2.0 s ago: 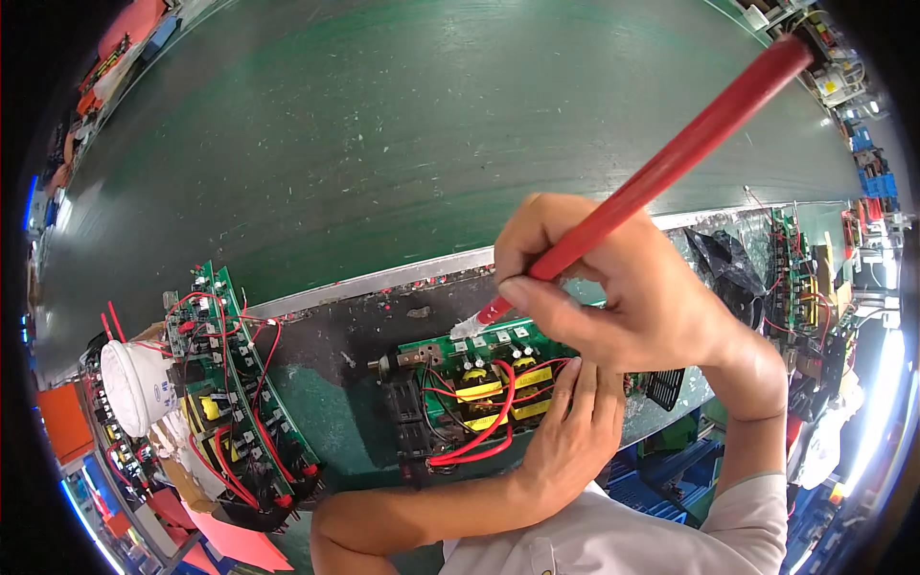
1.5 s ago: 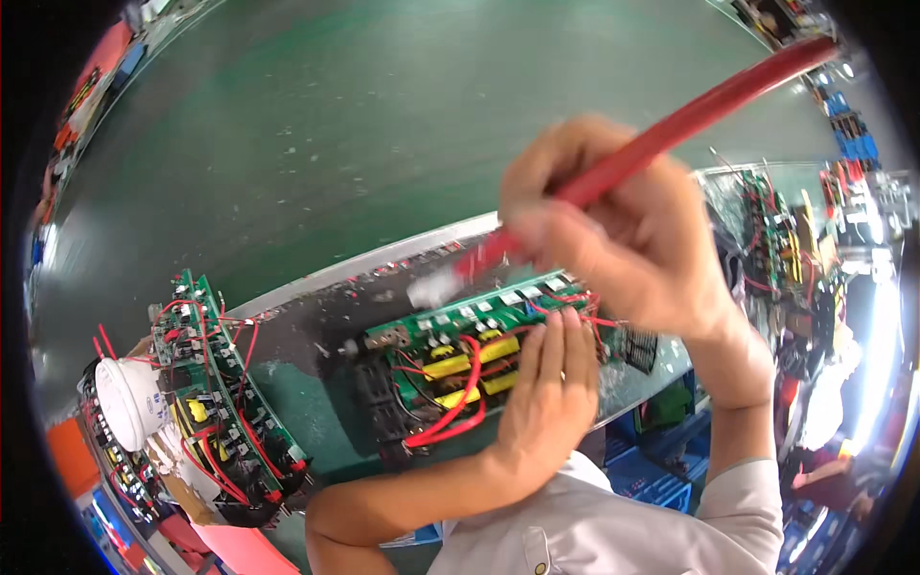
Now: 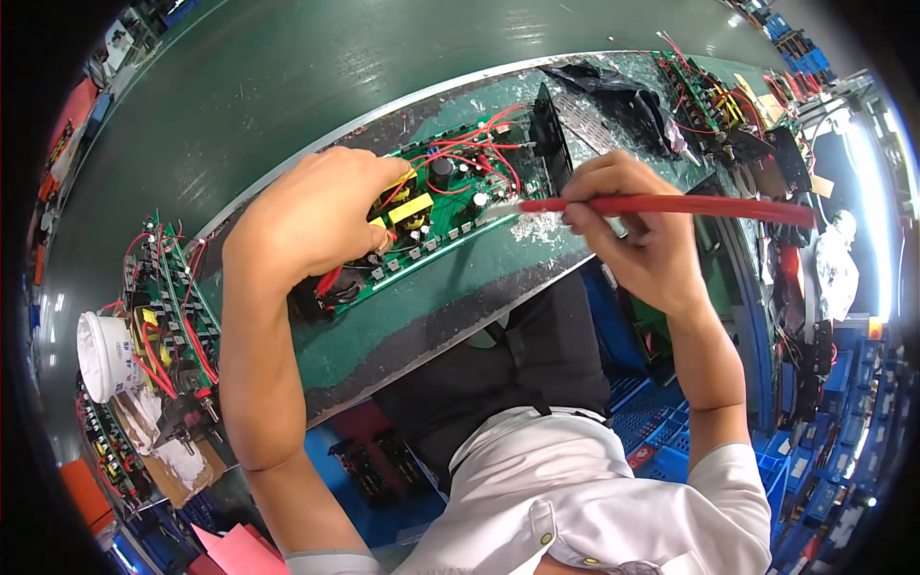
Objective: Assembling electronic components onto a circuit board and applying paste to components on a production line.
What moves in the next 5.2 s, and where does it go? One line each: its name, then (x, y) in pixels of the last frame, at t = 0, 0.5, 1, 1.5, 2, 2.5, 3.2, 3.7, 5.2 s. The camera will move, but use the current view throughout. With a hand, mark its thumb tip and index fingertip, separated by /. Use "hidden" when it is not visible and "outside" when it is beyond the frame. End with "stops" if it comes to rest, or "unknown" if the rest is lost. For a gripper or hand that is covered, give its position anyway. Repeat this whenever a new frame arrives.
red-handled paste brush: (647, 206) (636, 224) (627, 232) (655, 230) (610, 270) (570, 283) (538, 295) (508, 326) (640, 64)
left hand: (377, 231)/(395, 177) (377, 234)/(393, 178) (370, 236)/(393, 177) (369, 237)/(388, 180) (369, 240)/(386, 179) (375, 231)/(377, 193) (373, 219)/(375, 198) (378, 221)/(376, 198) (410, 209)/(411, 186)
right hand: (581, 214)/(576, 203) (559, 230)/(558, 218) (542, 236)/(539, 220) (595, 221)/(594, 210) (528, 263)/(526, 251) (488, 275)/(479, 265) (467, 279)/(452, 275) (447, 299)/(430, 294) (656, 94)/(634, 58)

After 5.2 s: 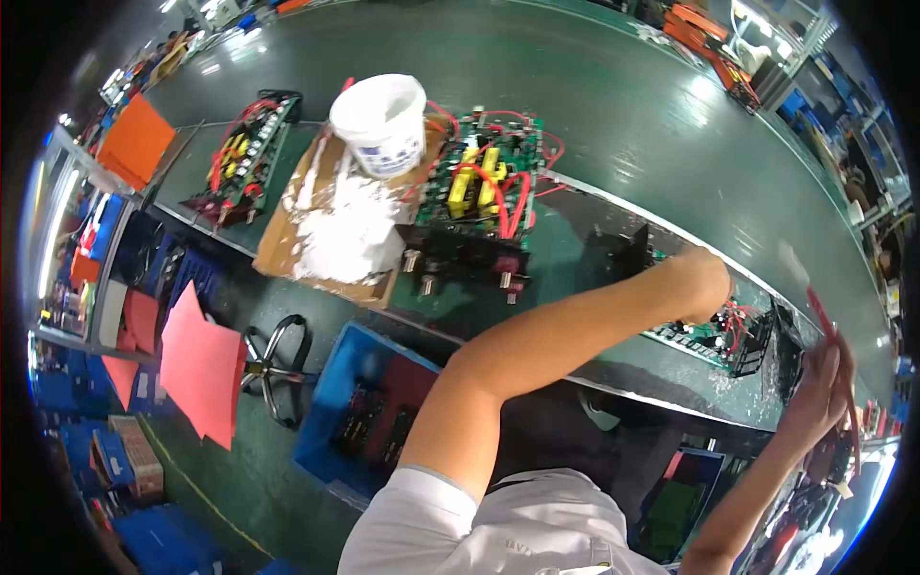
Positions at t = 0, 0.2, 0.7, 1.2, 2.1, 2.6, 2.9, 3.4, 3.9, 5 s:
red-handled paste brush: (831, 338) (597, 298) (375, 307) (364, 299) stops
green circuit board with two black end panels: (693, 319) (696, 311) (696, 311) (696, 311) (679, 311) (677, 398) (417, 506) (389, 420) (420, 386) (432, 391)
left hand: (688, 311)/(694, 300) (647, 360)/(659, 337) (532, 476)/(540, 459) (589, 116)/(641, 61) (614, 269)/(590, 227) (601, 377)/(575, 333) (353, 521)/(327, 491) (376, 452)/(350, 458) (432, 416)/(430, 434) (447, 410)/(451, 418)
right hand: (825, 353)/(827, 334) (615, 326)/(603, 288) (412, 319)/(376, 294) (541, 391)/(507, 355) (731, 352)/(756, 335) (774, 412)/(785, 394) (527, 459)/(509, 435) (559, 405)/(552, 381) (747, 404)/(734, 386) (765, 387)/(765, 378)

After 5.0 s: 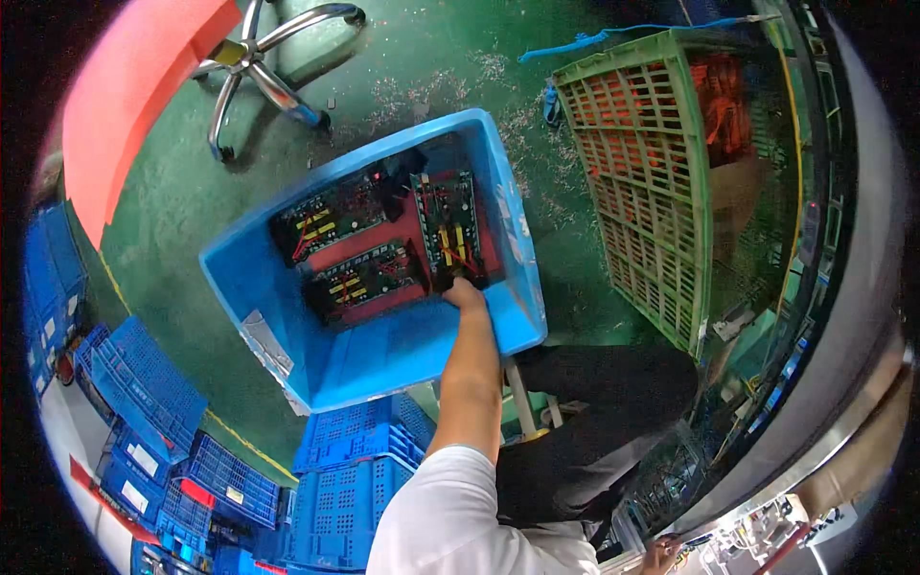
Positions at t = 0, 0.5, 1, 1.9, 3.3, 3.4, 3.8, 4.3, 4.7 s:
green circuit board with two black end panels: (450, 227) (473, 238) (473, 238) (473, 238) (473, 238) hidden hidden hidden hidden
pink foam sheet: (137, 86) (137, 86) (137, 86) (137, 86) (390, 247) (408, 221) (416, 239) stops
left hand: (452, 267)/(445, 273) (419, 179)/(408, 179) (424, 192)/(418, 175) (391, 219)/(397, 202) (314, 291)/(317, 287) (329, 285)/(335, 280) (333, 281)/(336, 277) (343, 271)/(342, 271) (340, 273)/(340, 268)
right hand: (683, 536)/(686, 527) (657, 555)/(670, 545) (657, 555)/(670, 545) (675, 538)/(668, 528) (686, 529)/(683, 518) (689, 532)/(687, 522) (692, 535)/(691, 525) (699, 536)/(699, 525) (701, 539)/(701, 527)

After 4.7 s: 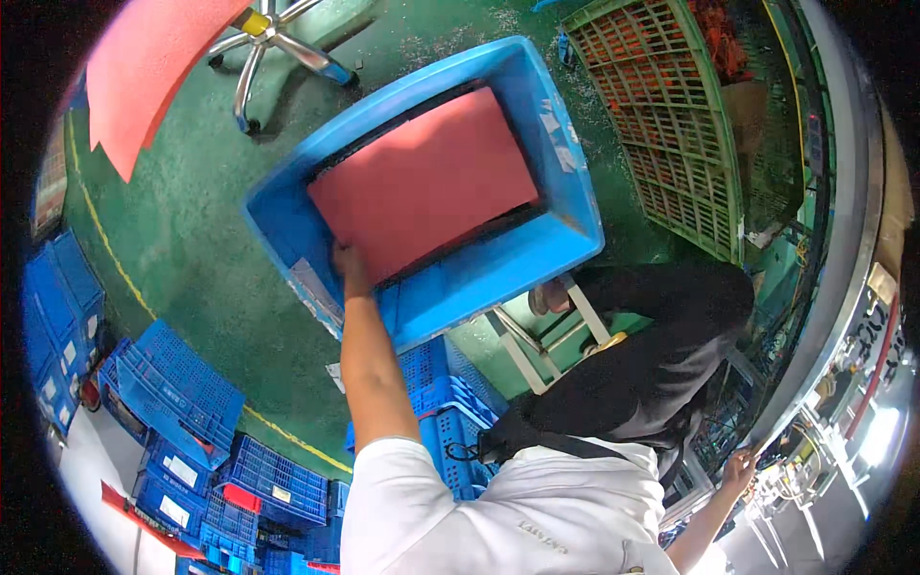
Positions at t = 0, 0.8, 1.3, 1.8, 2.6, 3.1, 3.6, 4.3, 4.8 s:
pink foam sheet: (424, 184) (419, 159) (419, 175) (397, 199) (424, 174) (418, 167) (398, 155) (472, 199) (472, 199)
left hand: (347, 235)/(345, 230) (339, 221)/(332, 218) (342, 230)/(338, 222) (381, 258)/(370, 241) (356, 155)/(350, 141) (338, 146)/(337, 145) (301, 136)/(297, 123) (678, 320)/(681, 310) (704, 405)/(714, 396)
right hand: (758, 457)/(755, 445) (751, 455)/(752, 440) (755, 455)/(752, 446) (728, 458)/(722, 448) (739, 467)/(740, 457) (738, 467)/(738, 461) (722, 467)/(720, 462) (725, 440)/(720, 436) (715, 444)/(710, 442)

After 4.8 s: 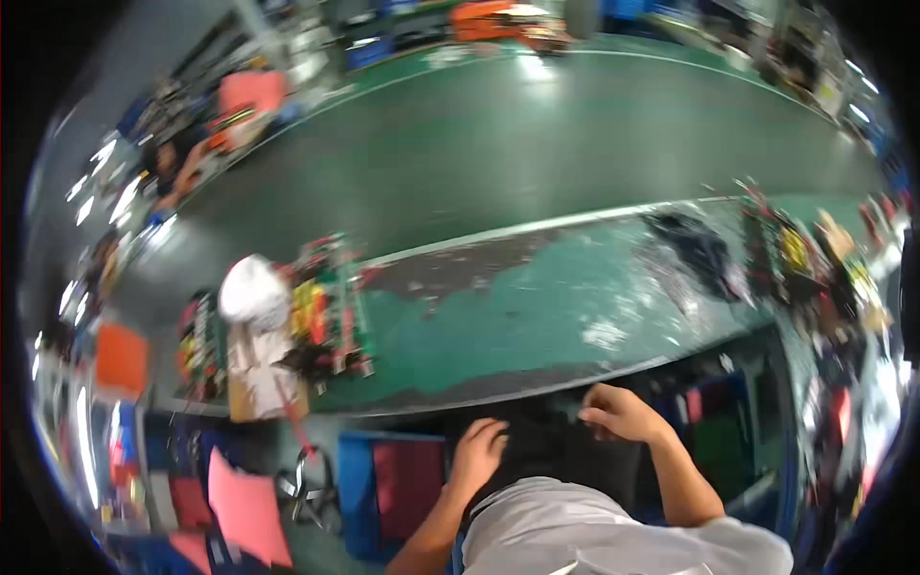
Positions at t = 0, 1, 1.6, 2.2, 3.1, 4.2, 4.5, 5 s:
green circuit board with one black end panel: (322, 309) (317, 308) (386, 251) (557, 289) (561, 292) (597, 308) (618, 331) hidden
left hand: (503, 438)/(504, 425) (277, 342)/(278, 341) (301, 299)/(281, 256) (454, 279)/(463, 232) (529, 262)/(546, 248) (549, 265)/(567, 254) (646, 384)/(675, 371) (633, 415)/(649, 405)
right hand: (582, 414)/(587, 414) (564, 351)/(565, 352) (596, 320)/(589, 306) (626, 316)/(630, 298) (632, 318)/(638, 308) (620, 330)/(626, 320) (743, 330)/(741, 327) unknown

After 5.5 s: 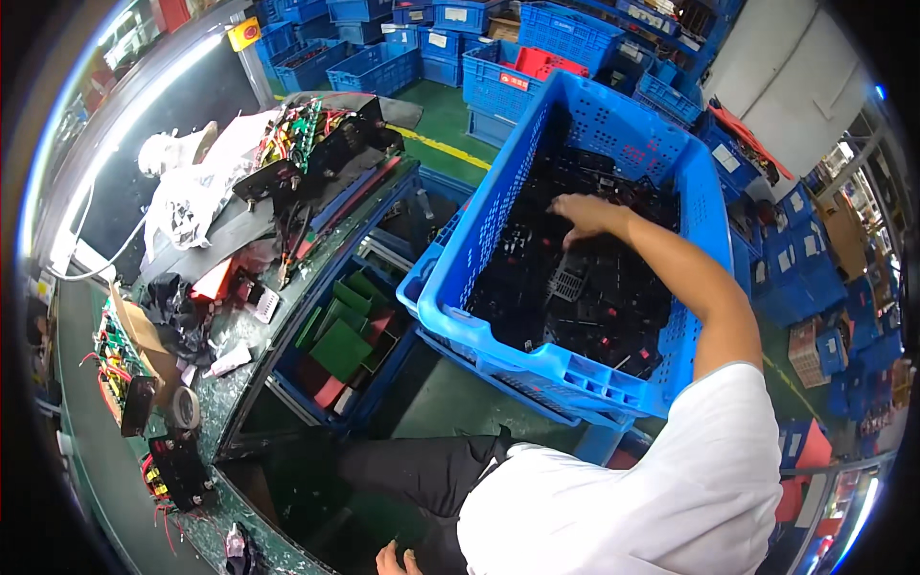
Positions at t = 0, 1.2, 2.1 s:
right hand: (564, 250)/(550, 213) (525, 266)/(508, 244) (529, 260)/(510, 231)

